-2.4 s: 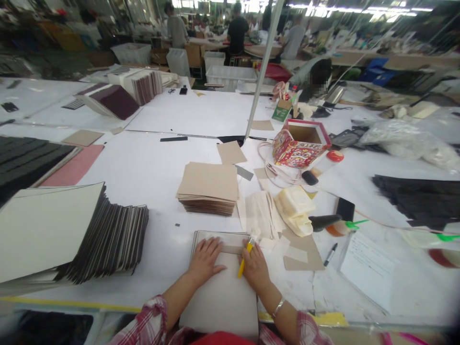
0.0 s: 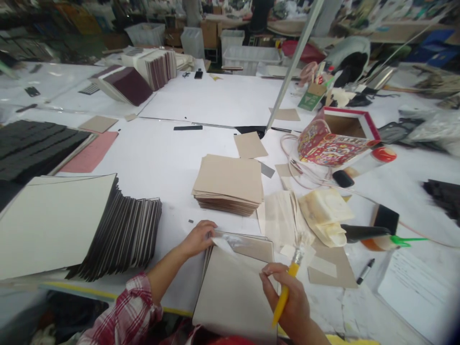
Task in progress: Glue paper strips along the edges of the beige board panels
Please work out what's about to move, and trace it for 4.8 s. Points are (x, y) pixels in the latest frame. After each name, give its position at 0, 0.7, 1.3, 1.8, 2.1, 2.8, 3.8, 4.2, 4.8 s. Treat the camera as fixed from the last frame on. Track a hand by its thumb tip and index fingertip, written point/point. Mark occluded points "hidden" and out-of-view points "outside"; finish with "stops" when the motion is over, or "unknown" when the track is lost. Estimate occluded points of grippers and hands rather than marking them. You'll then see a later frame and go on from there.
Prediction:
yellow-handled glue brush: (288, 286) (282, 249) (294, 274) (286, 249) (280, 249) (280, 252) (288, 270) (280, 263) (220, 160)
dark-edged grey board panel: (236, 294) (236, 294) (236, 294) (236, 294) (236, 294) (236, 294) (240, 289) (240, 277) (238, 251)
white paper strip: (241, 260) (244, 244) (247, 251) (245, 241) (244, 243) (244, 243) (249, 245) hidden hidden
left hand: (214, 239)/(213, 238) (215, 238)/(214, 232) (220, 241)/(228, 232) (219, 235)/(215, 234) (216, 239)/(216, 231) (218, 240)/(216, 232) (226, 247)/(223, 249) (221, 239)/(218, 223) (240, 208)/(240, 192)
right hand: (267, 277)/(274, 275) (271, 245)/(277, 241) (271, 269)/(271, 271) (273, 244)/(282, 238) (268, 244)/(275, 239) (272, 247)/(274, 242) (274, 264)/(280, 256) (271, 262)/(276, 251) (208, 160)/(210, 163)

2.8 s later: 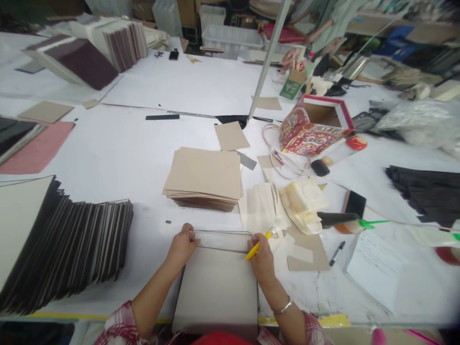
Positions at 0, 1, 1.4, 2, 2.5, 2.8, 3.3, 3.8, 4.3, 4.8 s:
yellow-handled glue brush: (259, 246) (265, 265) (259, 259) (185, 154) (249, 140) (246, 193) (319, 249) (286, 281) (262, 271) (259, 267)
dark-edged grey board panel: (218, 290) (218, 292) (218, 279) (213, 254) (213, 254) (213, 254) (213, 254) (213, 254) hidden hidden
beige card sheet: (204, 172) (204, 172) (204, 172) (204, 172) (204, 172) (204, 172) (197, 150) (226, 267) (219, 271) (219, 266)
left hand: (196, 240)/(193, 232) (202, 249)/(200, 251) (197, 240)/(193, 223) (215, 206)/(214, 189) (213, 197)/(212, 183) (213, 200)/(210, 187) (178, 187)/(179, 183) (181, 284)/(189, 265) (187, 271)/(184, 286) (187, 268)/(184, 284)
right hand: (251, 242)/(253, 237) (252, 261)/(259, 252) (250, 259)/(255, 246) (169, 153)/(175, 158) (239, 135)/(239, 143) (240, 193)/(234, 189) (308, 241)/(299, 231) (270, 276)/(276, 270) (253, 266)/(256, 262) (250, 262)/(253, 261)

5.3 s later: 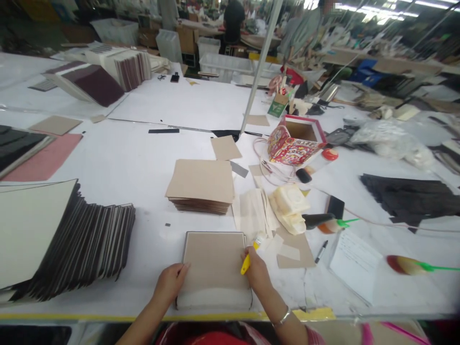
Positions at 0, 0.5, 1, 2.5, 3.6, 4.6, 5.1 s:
yellow-handled glue brush: (249, 258) (248, 255) (236, 243) (286, 276) (245, 240) (253, 245) (260, 256)
white paper strip: (272, 249) (272, 249) (272, 249) (250, 277) (213, 237) (216, 240) (216, 240)
left hand: (188, 264)/(182, 280) (189, 263)/(183, 273) (216, 291)/(221, 269) (242, 292)/(241, 282) (192, 234)/(190, 241) (231, 262)/(232, 245) (176, 267)/(178, 247)
right hand: (245, 256)/(245, 256) (244, 254)/(244, 254) (234, 236)/(229, 233) (271, 271)/(273, 267) (237, 239)/(239, 235) (244, 242)/(245, 235) (252, 252)/(254, 237)

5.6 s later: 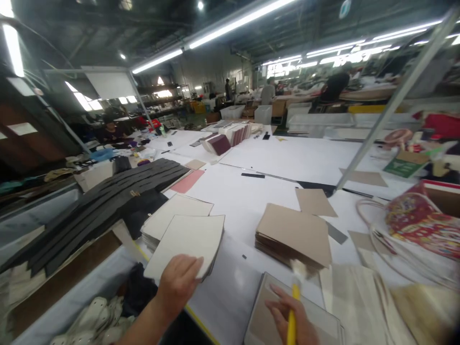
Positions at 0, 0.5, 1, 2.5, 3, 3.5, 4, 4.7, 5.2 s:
yellow-handled glue brush: (293, 309) outside (426, 305) outside (323, 261) (378, 325) outside outside outside
dark-edged grey board panel: (187, 245) (285, 335) (319, 316) (319, 316) (319, 316) (319, 316) hidden hidden hidden
beige card sheet: (295, 233) (295, 233) (295, 233) (292, 231) (298, 223) (305, 260) (298, 326) (294, 319) (292, 320)
left hand: (198, 273)/(205, 262) outside (312, 314)/(315, 297) (303, 259)/(301, 245) (290, 219)/(294, 218) (298, 274)/(292, 261) (260, 301)/(259, 310) (259, 295)/(255, 306) (263, 299)/(256, 308)
right hand: (275, 309)/(277, 298) outside (428, 292)/(392, 278) (402, 324)/(393, 306) (322, 263)/(316, 257) (352, 305)/(361, 310) outside outside outside

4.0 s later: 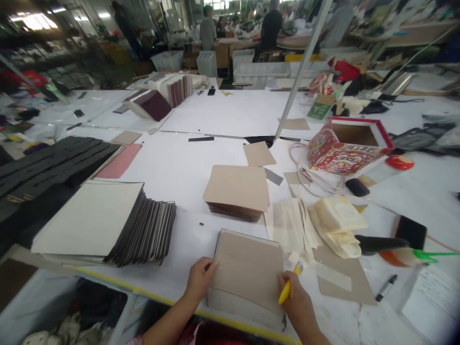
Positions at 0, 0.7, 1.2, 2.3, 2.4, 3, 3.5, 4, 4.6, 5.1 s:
yellow-handled glue brush: (289, 286) (282, 275) (280, 272) (291, 253) (260, 241) (338, 281) (314, 277) (318, 287) (299, 283) (279, 253)
white paper strip: (332, 276) (332, 276) (332, 276) (332, 276) (332, 276) (332, 276) (332, 276) (302, 276) (268, 274) (247, 243)
left hand: (215, 262)/(216, 269) (216, 256)/(213, 265) (219, 257)/(215, 267) (247, 277)/(252, 264) (250, 285)/(253, 270) (250, 284)/(254, 273) (252, 283)/(257, 275) (271, 284)/(281, 268) (254, 249)/(255, 254) (224, 237)/(224, 242)
right hand: (281, 280)/(282, 279) (277, 272)/(276, 271) (284, 275)/(277, 270) (284, 244)/(280, 235) (260, 235)/(251, 236) (325, 269)/(319, 258) (315, 276)/(308, 270) (312, 286)/(309, 278) (285, 290)/(289, 281) (271, 250)/(275, 247)

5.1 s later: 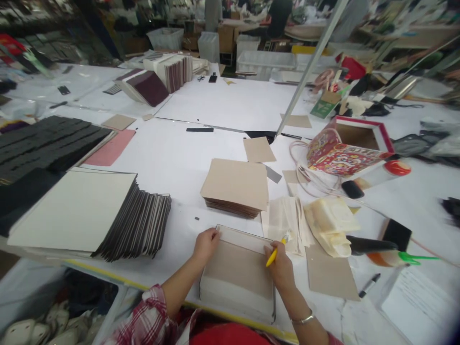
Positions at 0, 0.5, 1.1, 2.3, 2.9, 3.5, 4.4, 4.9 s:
yellow-handled glue brush: (275, 252) (276, 249) (274, 249) (267, 270) (289, 282) (278, 288) (299, 251) (220, 170)
dark-edged grey board panel: (78, 210) (78, 210) (78, 210) (84, 229) (242, 278) (239, 280) stops
left hand: (220, 234)/(220, 239) (219, 232)/(217, 237) (221, 233)/(218, 239) (91, 267)/(98, 247) (255, 338)/(264, 298) (241, 263)/(243, 237) (232, 318)/(238, 284) (251, 221)/(251, 197)
right hand: (267, 248)/(271, 245) (266, 245)/(271, 243) (268, 245)/(271, 241) (252, 268)/(256, 252) (279, 276)/(282, 273) (271, 283)/(274, 275) (301, 245)/(287, 242) (213, 167)/(216, 172)

